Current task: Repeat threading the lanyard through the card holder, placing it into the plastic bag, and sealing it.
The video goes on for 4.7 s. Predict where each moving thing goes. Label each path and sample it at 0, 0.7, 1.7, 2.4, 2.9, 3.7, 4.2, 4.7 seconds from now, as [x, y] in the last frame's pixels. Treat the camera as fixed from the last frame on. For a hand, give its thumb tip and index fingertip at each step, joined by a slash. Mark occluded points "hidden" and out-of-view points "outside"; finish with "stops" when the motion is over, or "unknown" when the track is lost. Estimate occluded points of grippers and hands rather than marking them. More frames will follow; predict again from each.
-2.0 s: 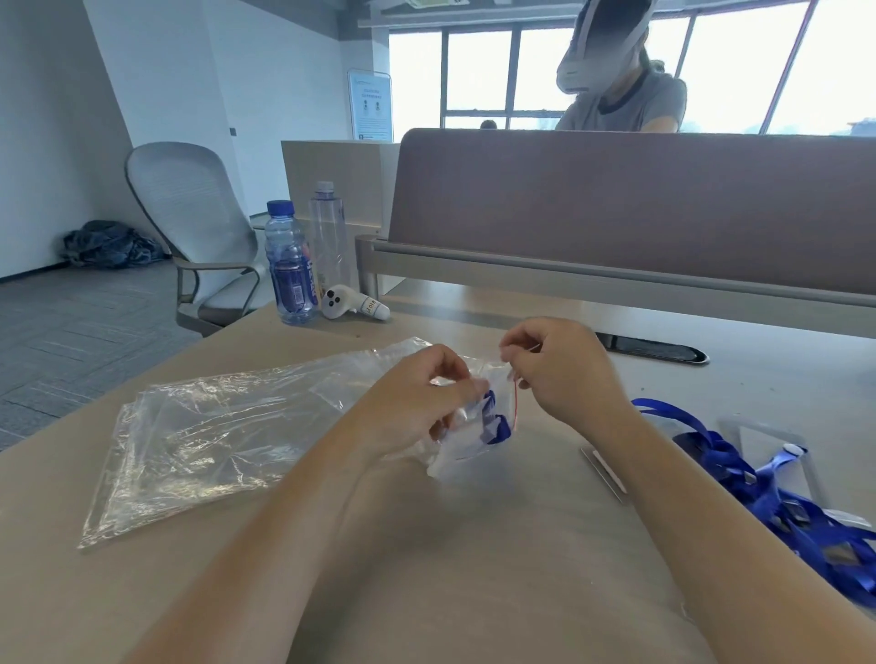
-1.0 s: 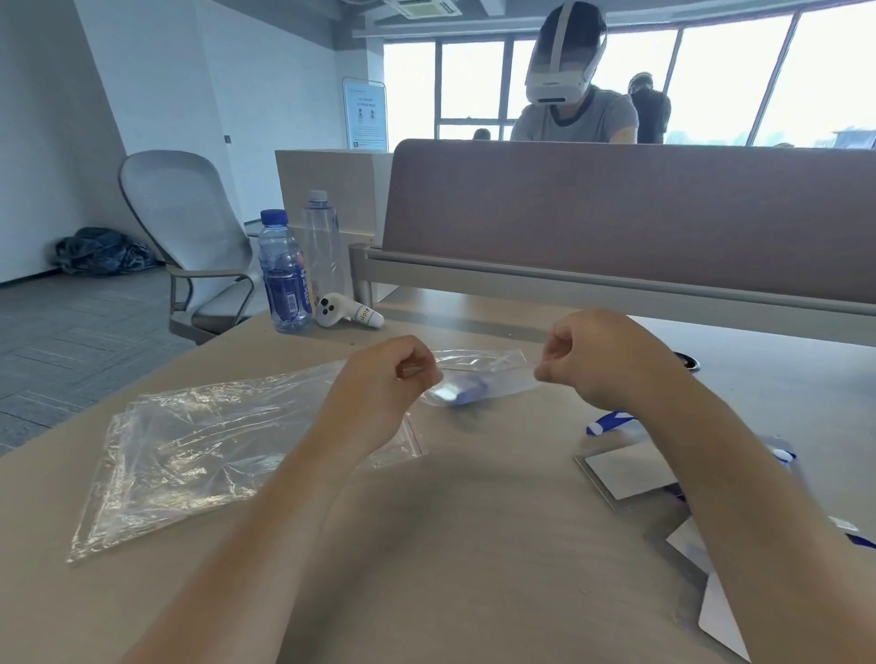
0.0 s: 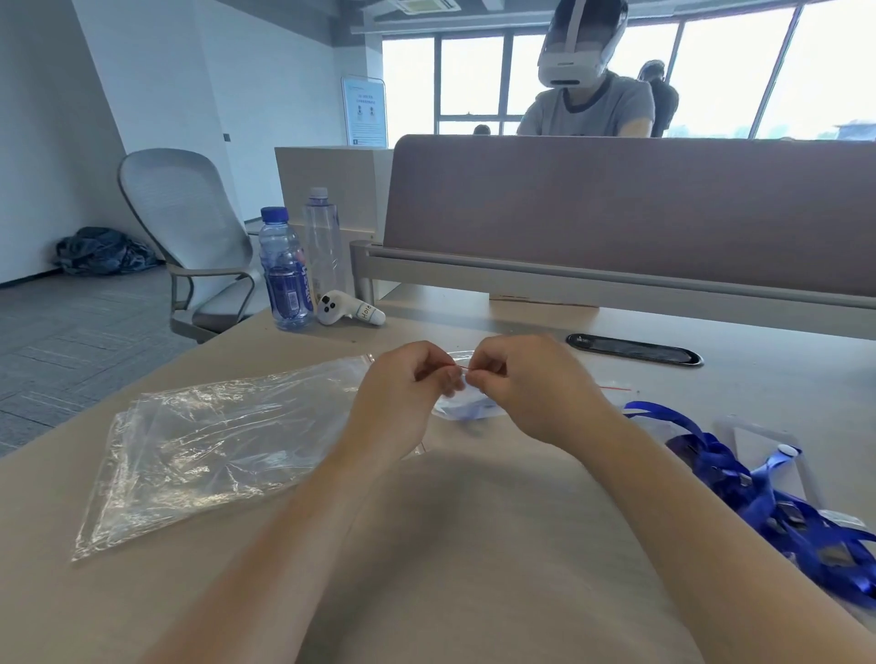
clear zip bag with blue lanyard badge: [468, 400] [468, 390] [500, 391] [544, 355] [726, 307] outside outside outside
left hand: [451, 373]/[458, 381] [457, 368]/[450, 348] [479, 373]/[475, 383] [448, 266]/[456, 273] [654, 12]/[656, 40] outside outside outside
right hand: [472, 368]/[470, 379] [486, 369]/[490, 378] [553, 368]/[547, 375] [683, 260]/[669, 270] outside unknown

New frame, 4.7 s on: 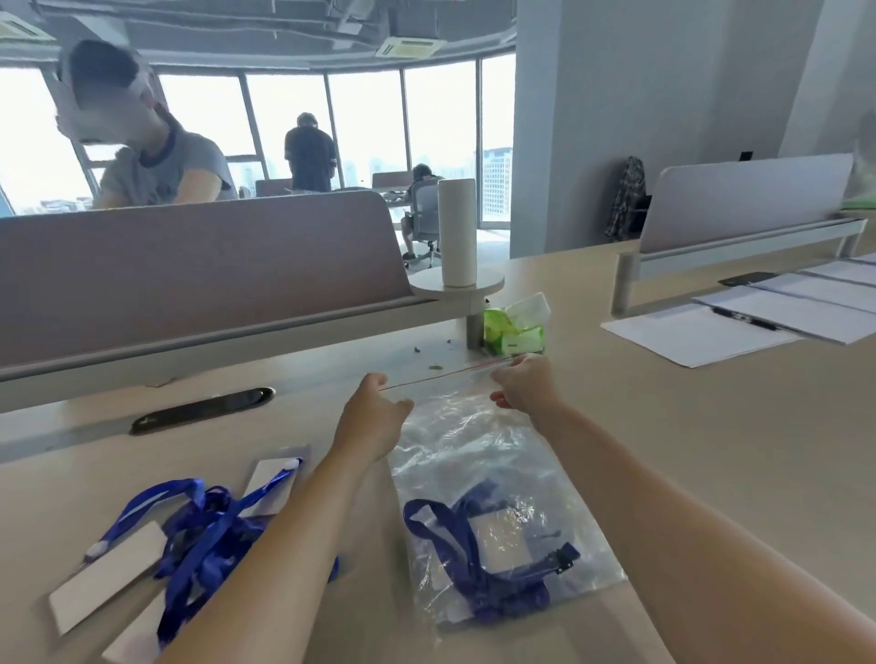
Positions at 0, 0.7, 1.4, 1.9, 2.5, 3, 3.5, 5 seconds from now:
clear zip bag with blue lanyard badge: [486, 500] [497, 455] stops
clear card holder with white card: [108, 575] [108, 575] [108, 575] [106, 581] outside outside outside outside
blue lanyard: [192, 541] [192, 541] [192, 541] [192, 541] [192, 541] [175, 586] [2, 651] outside
left hand: [412, 395]/[386, 378] [241, 410]/[259, 417] outside outside outside outside outside outside
right hand: [494, 376]/[499, 378] [325, 388]/[315, 392] [46, 571]/[62, 556] [86, 620]/[104, 537] outside [119, 530]/[94, 528] outside outside

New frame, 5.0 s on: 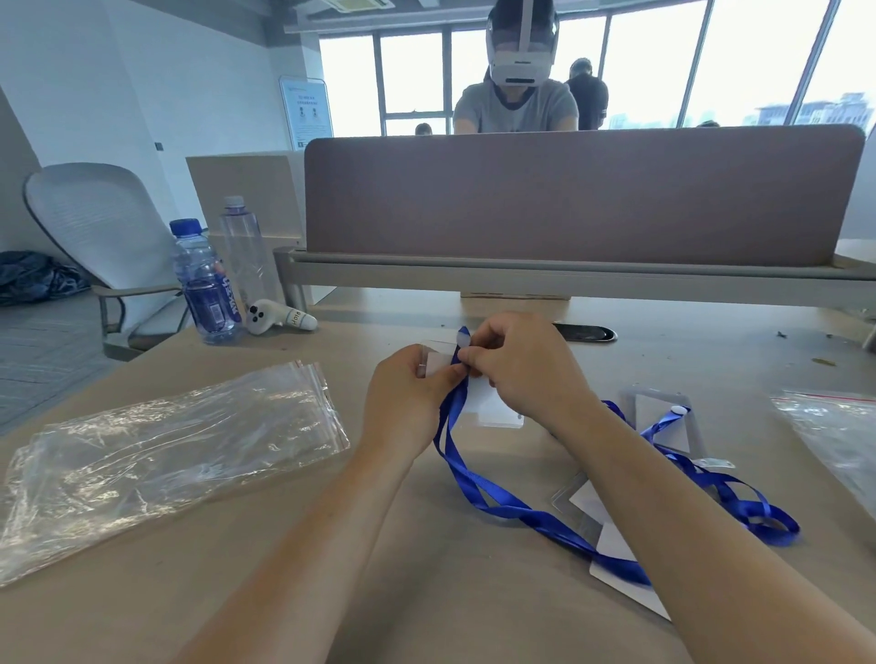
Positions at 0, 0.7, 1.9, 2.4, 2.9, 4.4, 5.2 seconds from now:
clear card holder with white card: [476, 394] [399, 354] [436, 362] [454, 434] [409, 380] [469, 444] [465, 425]
blue lanyard: [500, 504] [466, 481] [487, 387] [478, 393] [435, 372] [461, 434] [451, 419]
left hand: [461, 357]/[444, 379] [387, 339]/[379, 358] [422, 343]/[427, 341] [448, 398]/[455, 385] [407, 361]/[389, 366] [458, 412]/[466, 401] [451, 396]/[450, 385]
right hand: [462, 343]/[466, 356] [430, 370]/[459, 407] [490, 387]/[476, 385] [496, 368]/[491, 363] [446, 373]/[441, 372] [497, 401]/[477, 395] [464, 376]/[466, 377]

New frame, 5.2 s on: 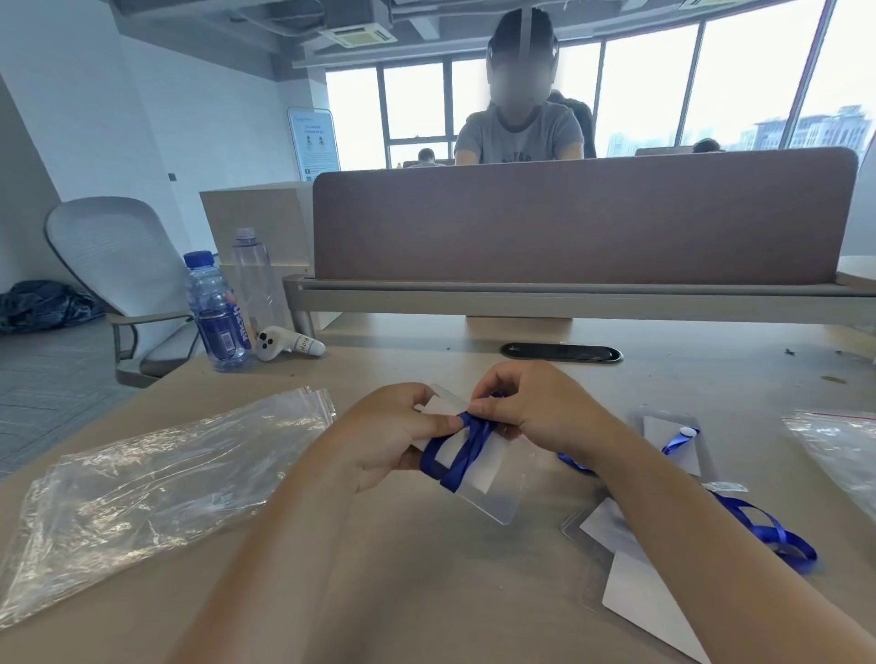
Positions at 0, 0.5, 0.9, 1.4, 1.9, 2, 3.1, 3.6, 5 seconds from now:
clear card holder with white card: [472, 452] [465, 444] [390, 404] [387, 411] [406, 412] [406, 412] [426, 334] [423, 373] [434, 413]
blue lanyard: [458, 449] [455, 436] [391, 414] [380, 410] [399, 410] [398, 409] [424, 347] [421, 385] [431, 408]
clear zip bag with red seal: [164, 486] [164, 486] [164, 486] [184, 478] [193, 486] [191, 486] [315, 452] [316, 442] [324, 445]
left hand: [458, 423]/[457, 411] [456, 408]/[445, 386] [329, 373]/[330, 399] [324, 439]/[337, 434] [353, 453]/[365, 467] [349, 448]/[352, 463] [401, 433]/[398, 424] [373, 408]/[376, 406] [402, 414]/[406, 419]
right hand: [470, 403]/[472, 404] [468, 405]/[472, 400] [401, 380]/[410, 379] [389, 384]/[397, 383] [409, 380]/[413, 379] [408, 380]/[413, 379] [453, 320]/[458, 318] [439, 356]/[445, 356] [431, 381]/[445, 385]

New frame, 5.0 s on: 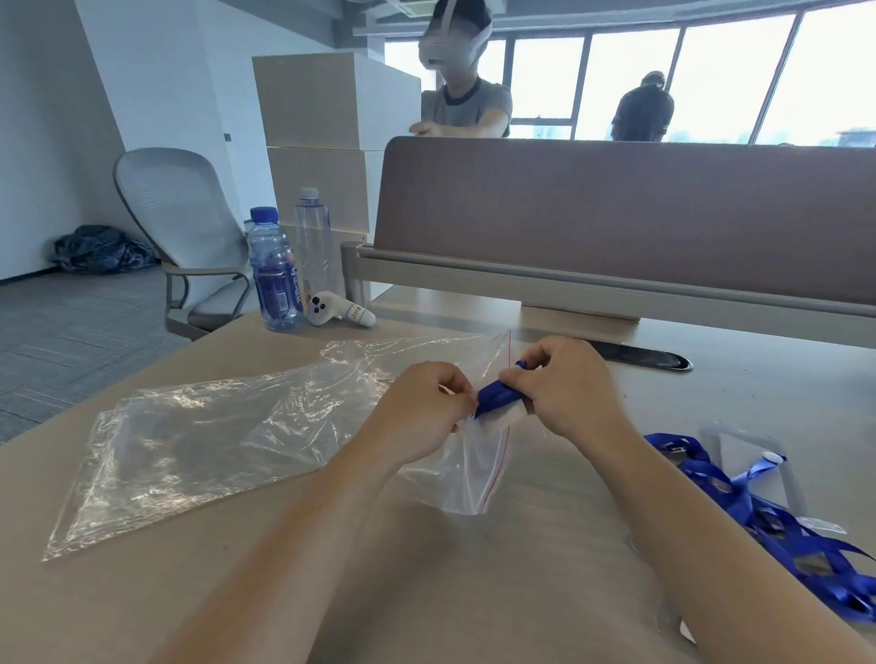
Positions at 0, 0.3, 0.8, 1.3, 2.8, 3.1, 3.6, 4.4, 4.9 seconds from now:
clear card holder with white card: [501, 400] [488, 415] [466, 435] [465, 458] [497, 388] [499, 397] [485, 392] [491, 396] [495, 399]
blue lanyard: [498, 394] [482, 408] [452, 423] [460, 452] [494, 388] [493, 396] [490, 383] [490, 397] [494, 400]
clear zip bag with red seal: [390, 418] [384, 423] [407, 420] [444, 439] [494, 380] [497, 382] [490, 369] [492, 383] [493, 387]
left hand: [467, 396]/[471, 402] [464, 394]/[471, 400] [445, 366]/[451, 379] [465, 372]/[460, 386] [451, 384]/[438, 369] [427, 351]/[424, 355] [413, 321]/[419, 325] [440, 347]/[442, 341] [458, 356]/[460, 360]
right hand: [501, 366]/[517, 373] [483, 374]/[499, 380] [473, 387]/[462, 361] [503, 370]/[489, 368] [555, 381]/[560, 368] [563, 349]/[574, 351] [567, 318]/[564, 333] [522, 364]/[525, 348] [509, 366]/[512, 359]

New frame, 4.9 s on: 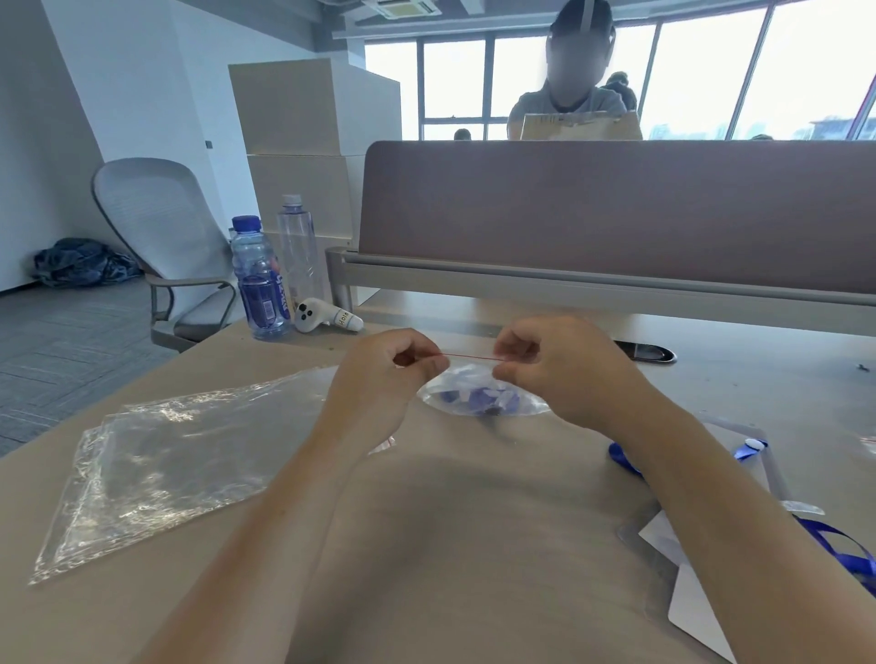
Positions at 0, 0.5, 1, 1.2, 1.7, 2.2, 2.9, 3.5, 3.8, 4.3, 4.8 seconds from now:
clear card holder with white card: [482, 400] [481, 401] [482, 401] [481, 406] [483, 398] [496, 403] [502, 423] [532, 452] [578, 454] outside outside
blue lanyard: [480, 401] [479, 404] [482, 403] [478, 410] [483, 398] [493, 404] [500, 425] [529, 454] [575, 458] outside outside
clear zip bag with red seal: [479, 387] [479, 389] [485, 390] [478, 396] [480, 389] [496, 396] [516, 403] [541, 395] [593, 365] outside outside
left hand: [443, 359]/[445, 363] [436, 360]/[444, 367] [432, 357]/[438, 364] [454, 366]/[456, 376] [438, 356]/[441, 366] [484, 364]/[487, 367] [475, 359]/[478, 367] [456, 314]/[443, 329] [500, 224]/[503, 238] outside outside
right hand: [494, 367]/[497, 360] [500, 365]/[501, 370] [517, 364]/[511, 368] [480, 372]/[482, 371] [499, 360]/[499, 373] [498, 363]/[497, 374] [597, 362]/[601, 368] [666, 315]/[674, 327] [785, 221]/[789, 247] outside unknown

